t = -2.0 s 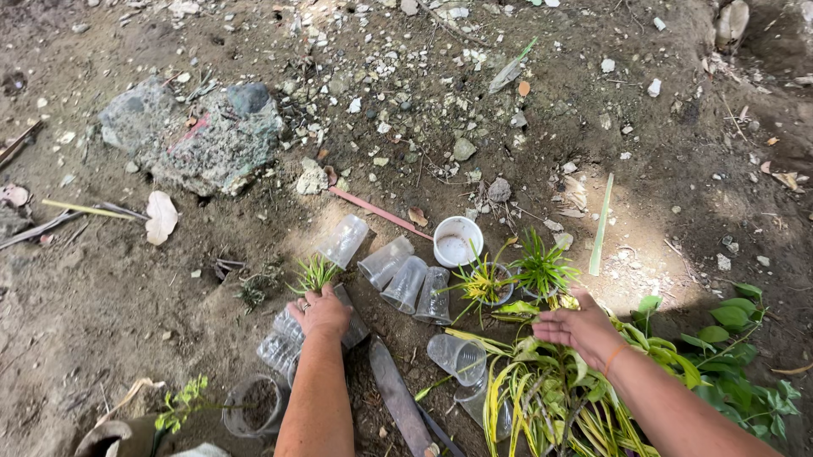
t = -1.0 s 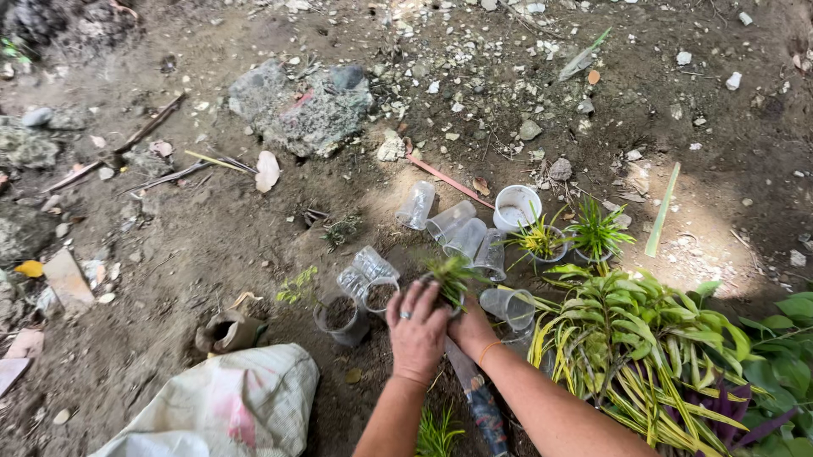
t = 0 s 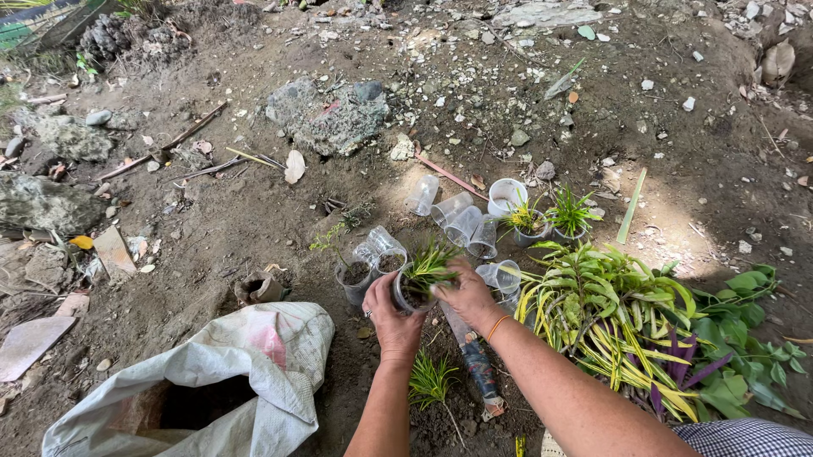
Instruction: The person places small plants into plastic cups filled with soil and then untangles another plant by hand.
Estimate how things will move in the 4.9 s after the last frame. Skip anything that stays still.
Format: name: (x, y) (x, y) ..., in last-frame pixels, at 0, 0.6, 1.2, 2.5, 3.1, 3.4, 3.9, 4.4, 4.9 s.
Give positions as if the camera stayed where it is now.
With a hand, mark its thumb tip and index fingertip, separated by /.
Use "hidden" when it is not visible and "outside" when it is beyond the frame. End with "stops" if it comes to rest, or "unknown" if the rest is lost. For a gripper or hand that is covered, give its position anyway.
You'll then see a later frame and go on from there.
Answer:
plastic cup with spiky green plant: (419, 282) (415, 282) (401, 279) (404, 283) (398, 281) (416, 289) (424, 289) (425, 295) (429, 296)
left hand: (435, 298)/(395, 272) (426, 309)/(396, 279) (415, 302)/(382, 281) (421, 304)/(390, 279) (414, 299)/(390, 272) (429, 309)/(410, 276) (402, 280)/(411, 272) (407, 284)/(400, 290) (414, 294)/(416, 284)
right hand: (431, 289)/(432, 268) (418, 300)/(428, 272) (415, 292)/(407, 288) (408, 287)/(408, 275) (435, 274)/(430, 270) (435, 271)/(421, 279) (439, 272)/(428, 276) (431, 286)/(419, 282) (438, 302)/(439, 301)

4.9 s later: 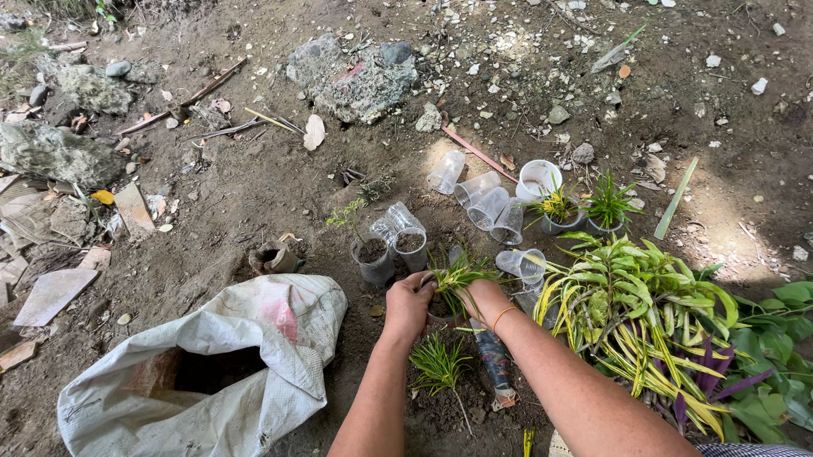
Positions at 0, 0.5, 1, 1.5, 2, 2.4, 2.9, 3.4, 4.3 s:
plastic cup with spiky green plant: (448, 283) (443, 282) (446, 271) (441, 261) (406, 259) (397, 277) (413, 272) (422, 281) (420, 284)
left hand: (434, 282)/(436, 271) (434, 293)/(438, 278) (436, 284)/(432, 262) (429, 259)/(432, 255) (387, 257)/(393, 253) (380, 277)/(386, 274) (402, 280)/(399, 272) (411, 292)/(411, 284) (411, 292)/(408, 283)
right hand: (457, 289)/(458, 288) (444, 290)/(439, 283) (454, 281)/(451, 271) (441, 265)/(445, 262) (433, 270)/(428, 268) (426, 342)/(401, 321) (454, 317)/(449, 311) (436, 287)/(427, 280) (432, 283)/(432, 276)

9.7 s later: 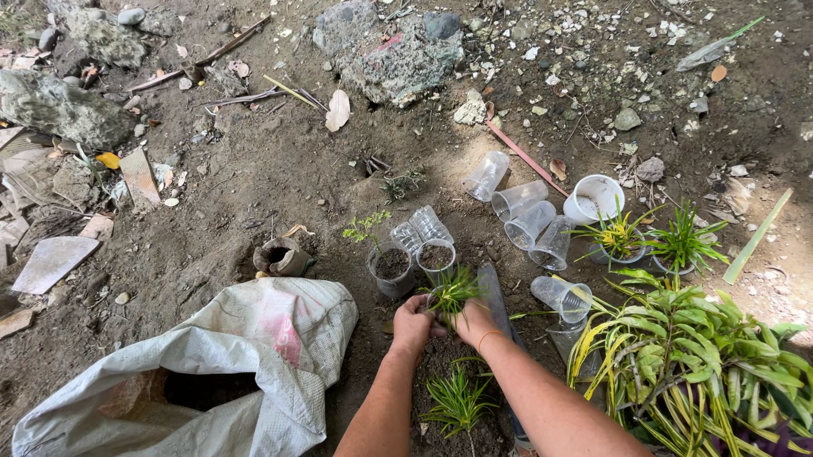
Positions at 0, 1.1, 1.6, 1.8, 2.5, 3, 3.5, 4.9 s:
plastic cup with spiky green plant: (450, 302) (446, 300) (439, 303) (438, 302) (475, 244) (484, 229) (475, 215) (468, 217)
left hand: (432, 313)/(434, 299) (433, 314)/(430, 302) (420, 302)/(421, 303) (420, 305)/(424, 300) (458, 256)/(449, 241) (461, 236)/(462, 221) (447, 226)/(450, 215) (441, 284)/(450, 261)
right hand: (446, 314)/(451, 305) (443, 309)/(448, 302) (453, 311)/(455, 304) (451, 310)/(455, 307) (490, 252)/(487, 240) (496, 241)/(493, 229) (484, 233)/(480, 220) (471, 241)/(479, 237)

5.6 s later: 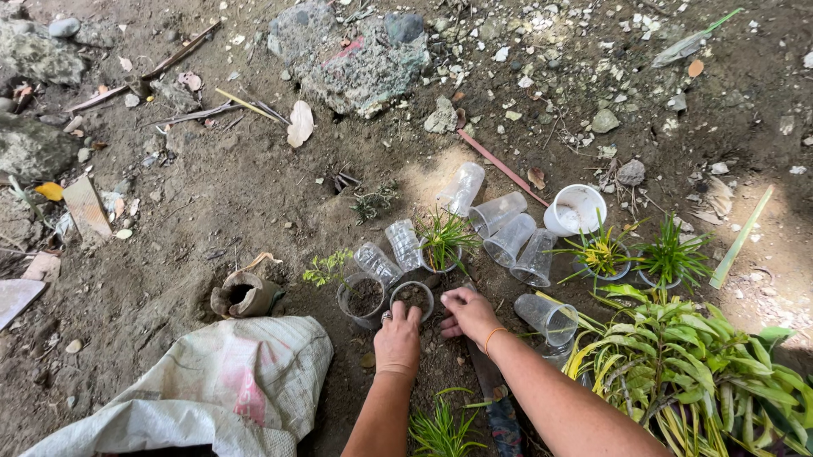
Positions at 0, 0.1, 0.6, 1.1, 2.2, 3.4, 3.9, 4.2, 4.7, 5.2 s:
clear plastic cup of soil: (412, 302) (414, 307) (439, 339) (427, 357) (433, 361) (439, 358) (435, 360) (441, 355) (437, 360) (429, 350)
large knife with wrapped handle: (492, 388) (492, 388) (492, 388) (510, 436) outside outside outside outside outside outside
left hand: (409, 327)/(412, 316) (410, 334)/(415, 322) (432, 364)/(426, 310) (439, 390)/(408, 331) (439, 390)/(412, 334) (439, 386)/(419, 332) (441, 382)/(425, 333) (434, 379)/(415, 331) (437, 373)/(412, 328) (414, 368)/(405, 332)
right hand: (443, 300)/(442, 297) (435, 306)/(433, 305) (453, 329)/(446, 326) outside/(498, 392) (506, 346)/(537, 321) (477, 357)/(491, 338) (430, 415)/(438, 379) (461, 398)/(468, 359) (432, 387)/(471, 340) (454, 395)/(470, 368)

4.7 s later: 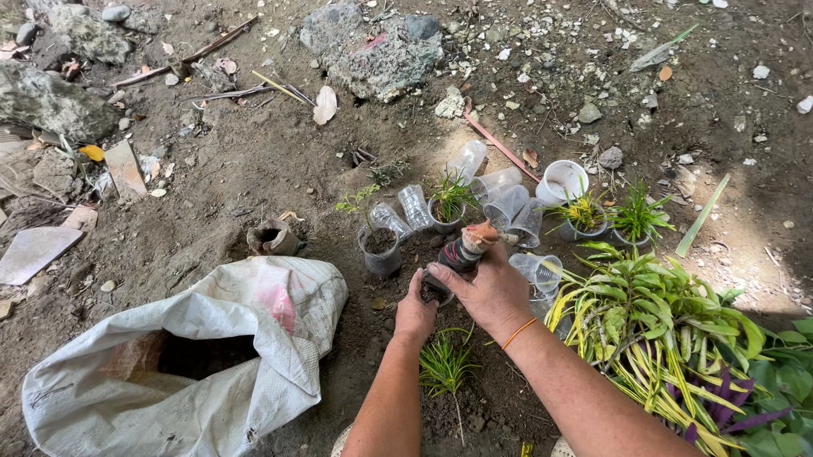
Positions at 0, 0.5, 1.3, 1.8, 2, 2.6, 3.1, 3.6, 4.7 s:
large knife with wrapped handle: (455, 261) (474, 245) (468, 246) (476, 256) (471, 254) (479, 254) (479, 256) (462, 278) (480, 254)
left hand: (435, 302)/(417, 264) (416, 298)/(409, 272) (408, 293)/(405, 278) (416, 296)/(410, 283) (414, 294)/(413, 283) (410, 296)/(405, 283) (412, 296)/(407, 284) (413, 296)/(411, 285) (410, 302)/(401, 289)
right hand: (437, 272)/(469, 241) (457, 257)/(469, 243) (483, 258)/(472, 232) (469, 246)/(475, 231) (468, 255)/(469, 240) (481, 249)/(483, 238) (480, 242)/(484, 231) (444, 288)/(448, 270) (484, 239)/(487, 230)

